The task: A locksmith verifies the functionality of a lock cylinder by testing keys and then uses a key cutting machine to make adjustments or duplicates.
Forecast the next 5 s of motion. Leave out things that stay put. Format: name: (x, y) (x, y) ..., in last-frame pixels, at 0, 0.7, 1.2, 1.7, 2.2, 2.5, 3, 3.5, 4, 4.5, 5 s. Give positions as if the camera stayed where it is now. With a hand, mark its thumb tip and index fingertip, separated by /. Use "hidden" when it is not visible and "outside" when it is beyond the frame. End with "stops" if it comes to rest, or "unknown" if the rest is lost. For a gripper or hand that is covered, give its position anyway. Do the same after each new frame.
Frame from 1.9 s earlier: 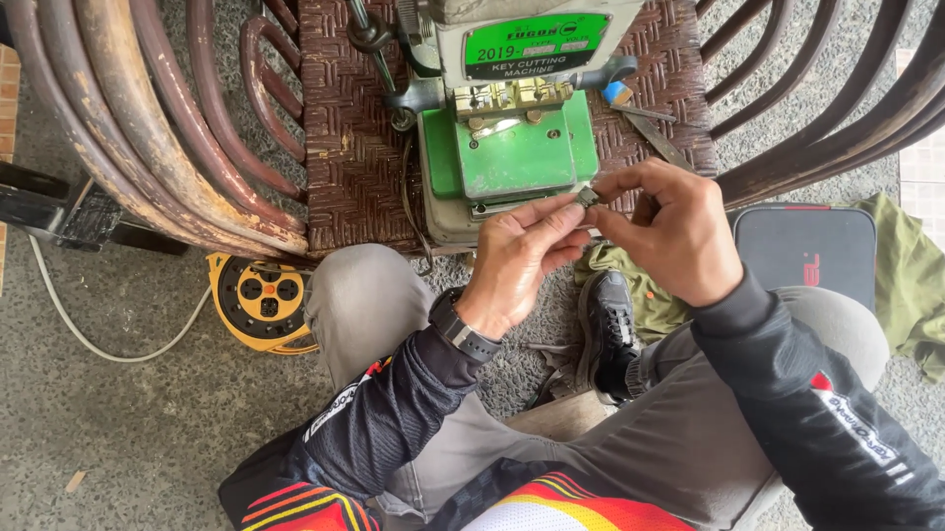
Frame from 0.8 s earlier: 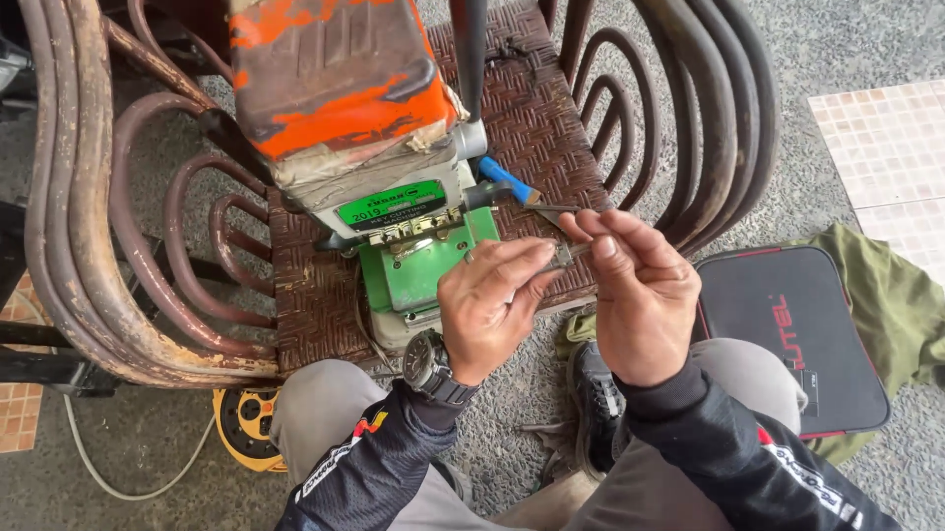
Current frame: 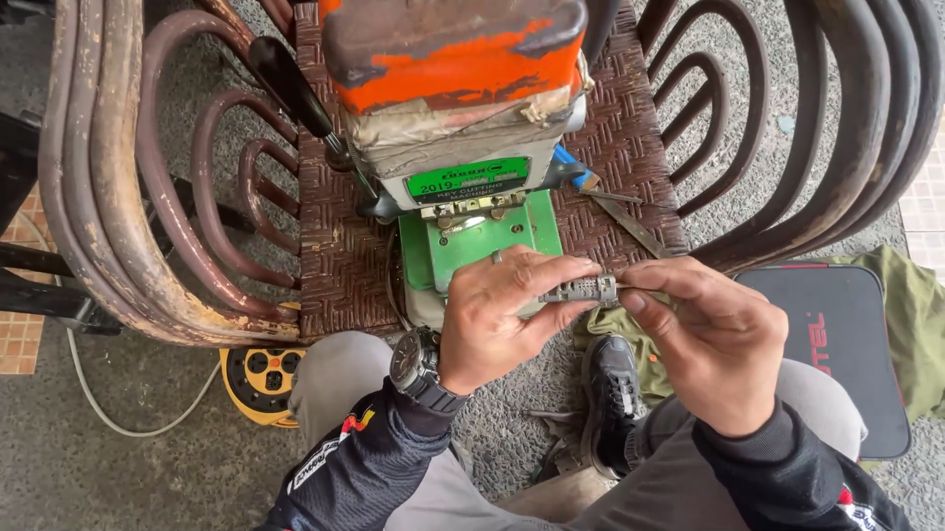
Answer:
metal lock cylinder: (585, 291) (575, 299) (578, 297) (574, 286) (589, 290) (589, 293) (571, 301) (571, 298) (522, 257) (569, 280) (590, 292)
silver key blade: (623, 285) (616, 286) (623, 286) (612, 283) (616, 286) (615, 289) (611, 292) (610, 291) (713, 238) (617, 284) (617, 290)
left hand: (597, 304)/(589, 266) (593, 305)/(584, 287) (594, 307)/(589, 279) (583, 294)/(580, 270) (583, 296)/(588, 277) (584, 300)/(584, 278) (584, 306)/(580, 287) (584, 303)/(577, 286) (545, 276)/(532, 246) (581, 297)/(573, 265) (596, 310)/(594, 276)
right hand: (626, 295)/(633, 283) (619, 295)/(625, 282) (624, 296)/(629, 278) (613, 292)/(620, 279) (617, 294)/(624, 284) (614, 295)/(621, 285) (611, 298)/(617, 289) (613, 299)/(619, 286) (726, 265)/(729, 244) (638, 296)/(645, 282) (620, 302)/(621, 281)

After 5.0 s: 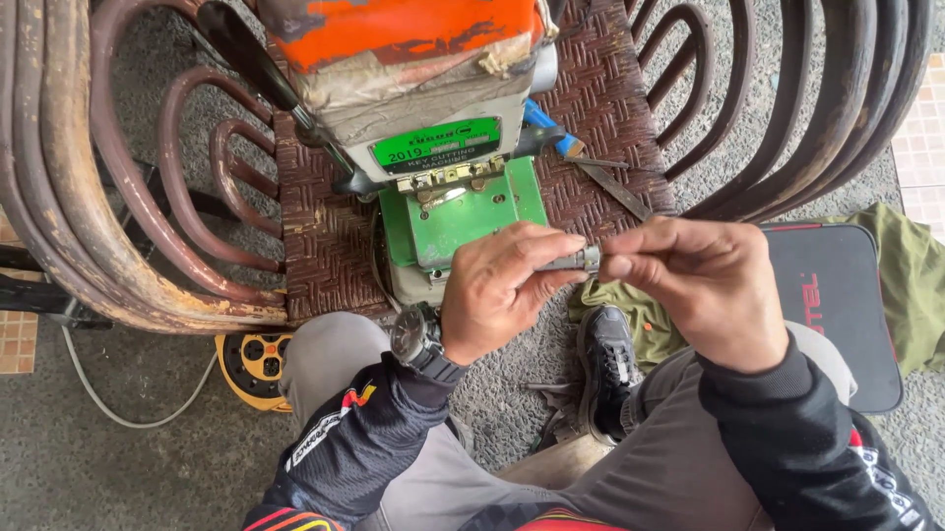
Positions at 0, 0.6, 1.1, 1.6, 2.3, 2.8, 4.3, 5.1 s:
metal lock cylinder: (576, 260) (569, 262) (565, 268) (561, 287) (558, 289) (566, 271) (593, 278) (560, 261)
silver key blade: (605, 257) (609, 258) (609, 259) (604, 270) (603, 272) (607, 265) (628, 272) (602, 263)
left hand: (583, 278)/(580, 243) (582, 281)/(573, 239) (581, 281)/(570, 253) (584, 291)/(563, 278) (584, 294)/(562, 281) (573, 280)/(564, 259) (595, 296)/(593, 260) (571, 278)/(578, 248)
right hand: (608, 269)/(609, 248) (608, 273)/(607, 258) (609, 269)/(606, 259) (603, 280)/(603, 266) (603, 281)/(603, 268) (598, 276)/(604, 263) (633, 268)/(631, 276) (596, 274)/(603, 260)

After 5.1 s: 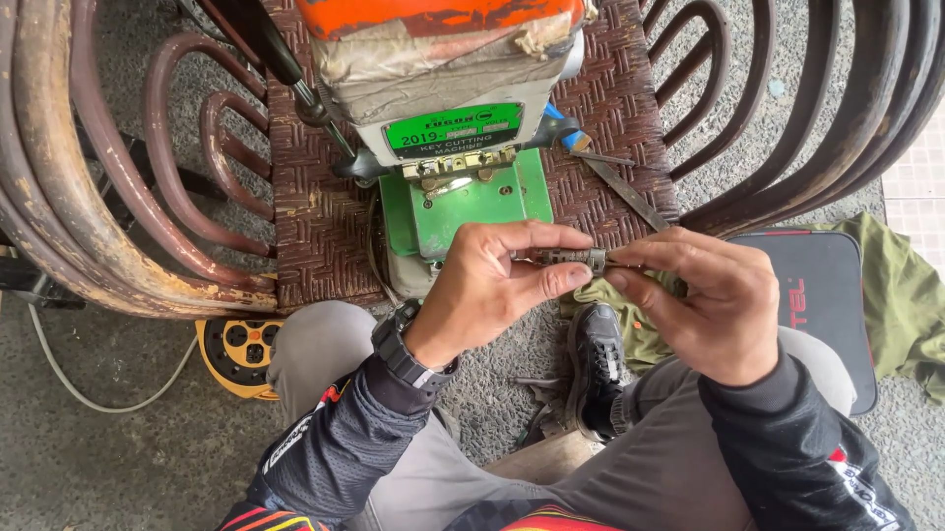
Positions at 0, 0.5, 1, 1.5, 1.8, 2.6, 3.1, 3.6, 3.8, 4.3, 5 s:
metal lock cylinder: (573, 258) (583, 273) (601, 285) (586, 286) (594, 311) (604, 301) (618, 312) (617, 311) stops
silver key blade: (614, 263) (611, 272) (628, 284) (668, 285) (675, 298) (670, 303) (658, 296) (656, 293) (655, 290) (651, 288) (647, 281)
left hand: (584, 276)/(591, 246) (589, 285)/(594, 266) (598, 296)/(607, 278) (580, 285)/(583, 267) (603, 320)/(601, 305) (616, 325)/(622, 288) stops
right hand: (607, 273)/(616, 259) (618, 280)/(614, 275) (631, 292)/(636, 292) (707, 287)/(707, 300) (708, 315)/(710, 316) (708, 312)/(715, 316) (690, 306)/(697, 305) (687, 298)/(690, 299) (684, 294)/(689, 296) (685, 291)/(688, 280) (681, 292)/(681, 263)

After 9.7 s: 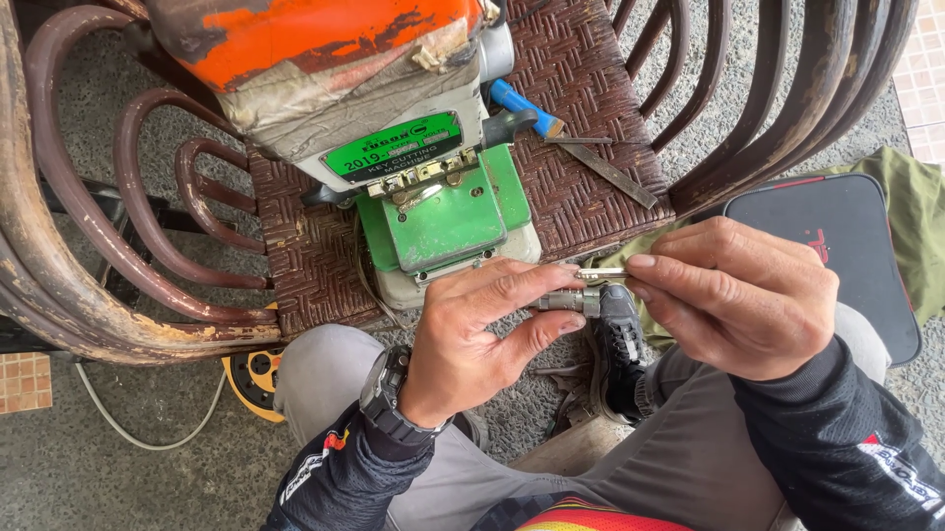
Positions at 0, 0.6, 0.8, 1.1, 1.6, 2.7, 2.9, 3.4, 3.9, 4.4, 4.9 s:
silver key blade: (601, 273) (599, 278) (598, 278) (599, 277) (599, 279) (601, 279) (601, 279) (635, 244) (626, 235) (626, 239) (638, 251)
left hand: (579, 322)/(577, 275) (576, 321)/(571, 273) (576, 322)/(571, 273) (578, 322)/(572, 274) (577, 323)/(572, 274) (578, 324)/(573, 275) (578, 322)/(573, 274) (551, 328)/(547, 339) (528, 317)/(531, 314) (529, 313)/(531, 301) (592, 334)/(576, 329)
right hand: (637, 280)/(636, 260) (648, 282)/(634, 276) (644, 283)/(634, 275) (646, 280)/(635, 274) (646, 279)/(634, 272) (647, 279)/(637, 272) (648, 279)/(636, 273) (666, 240)/(675, 243) (653, 243)/(665, 241) (647, 243)/(667, 238) (659, 257)/(683, 249)

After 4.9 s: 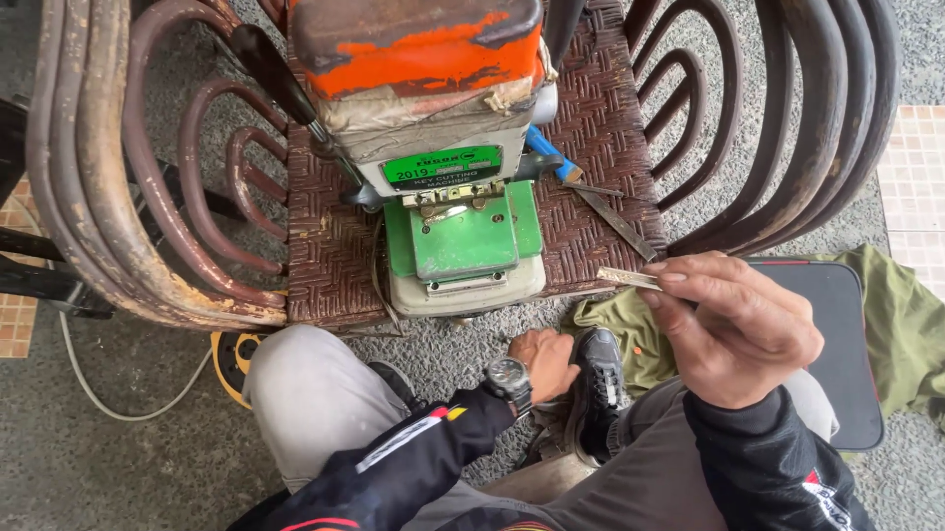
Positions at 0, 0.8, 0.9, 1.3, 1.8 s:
silver key blade: (628, 279) (417, 199) (407, 202) (409, 205) (414, 202)
black clamp knob: (362, 196) (357, 193) (358, 198) (343, 203) (353, 201)
left hand: (573, 364)/(559, 357) (353, 182)/(364, 188) (353, 187)/(365, 190) (364, 208)/(364, 199) (352, 198)/(358, 191)
right hand: (645, 286)/(665, 282) (431, 212)/(421, 214) (422, 219)/(412, 222) stops

